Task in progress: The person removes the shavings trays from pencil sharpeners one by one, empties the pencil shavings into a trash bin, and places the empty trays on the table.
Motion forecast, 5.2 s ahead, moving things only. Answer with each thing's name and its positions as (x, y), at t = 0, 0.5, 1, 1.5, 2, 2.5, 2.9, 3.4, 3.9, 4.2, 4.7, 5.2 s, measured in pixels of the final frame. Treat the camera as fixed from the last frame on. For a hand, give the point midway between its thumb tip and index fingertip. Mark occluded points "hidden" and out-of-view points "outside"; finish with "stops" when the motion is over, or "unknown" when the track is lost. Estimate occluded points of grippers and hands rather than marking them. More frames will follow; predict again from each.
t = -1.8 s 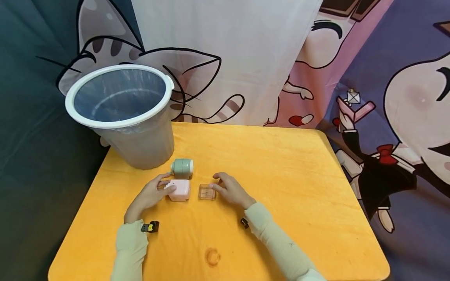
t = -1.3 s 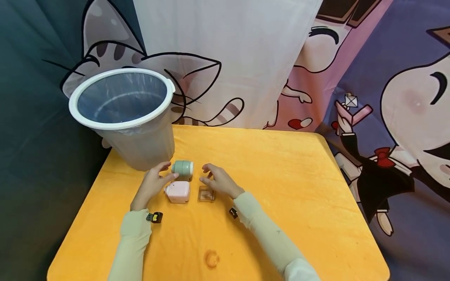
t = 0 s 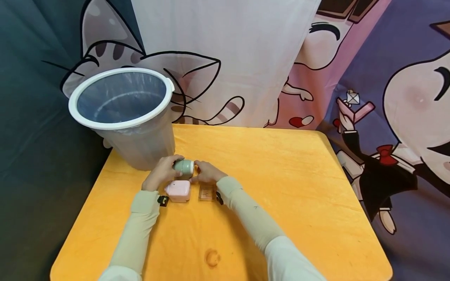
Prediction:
smoky gray transparent shavings tray: hidden hidden hidden (191, 173) (197, 172) (197, 172) (198, 172) (201, 173) (203, 174) (205, 172) (207, 169) (209, 166)
right hand: (189, 174) (187, 174) (188, 174) (192, 174) (199, 173) (199, 173) (201, 173) (203, 174) (206, 174) (207, 174) (210, 171) (212, 172)

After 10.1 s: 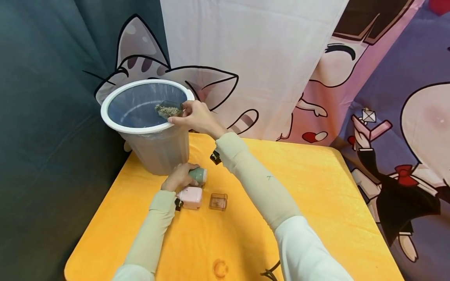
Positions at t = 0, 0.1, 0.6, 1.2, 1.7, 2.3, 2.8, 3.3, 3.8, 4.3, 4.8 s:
smoky gray transparent shavings tray: (171, 110) (170, 108) (168, 108) (166, 104) (164, 103) (160, 103) (160, 102) (165, 104) (162, 106) (162, 105) (163, 100)
right hand: (174, 117) (172, 114) (170, 109) (166, 104) (164, 101) (159, 100) (159, 101) (164, 102) (159, 103) (158, 103) (164, 99)

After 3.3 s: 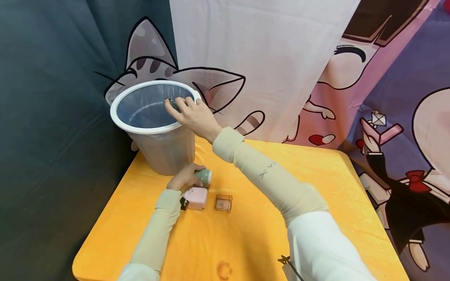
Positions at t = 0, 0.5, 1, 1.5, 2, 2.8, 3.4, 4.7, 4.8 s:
smoky gray transparent shavings tray: (173, 105) (170, 107) (170, 106) (171, 101) (172, 103) (177, 110) (188, 117) (223, 164) (224, 167)
right hand: (172, 103) (167, 104) (167, 104) (172, 100) (174, 105) (179, 113) (191, 121) (226, 166) (227, 169)

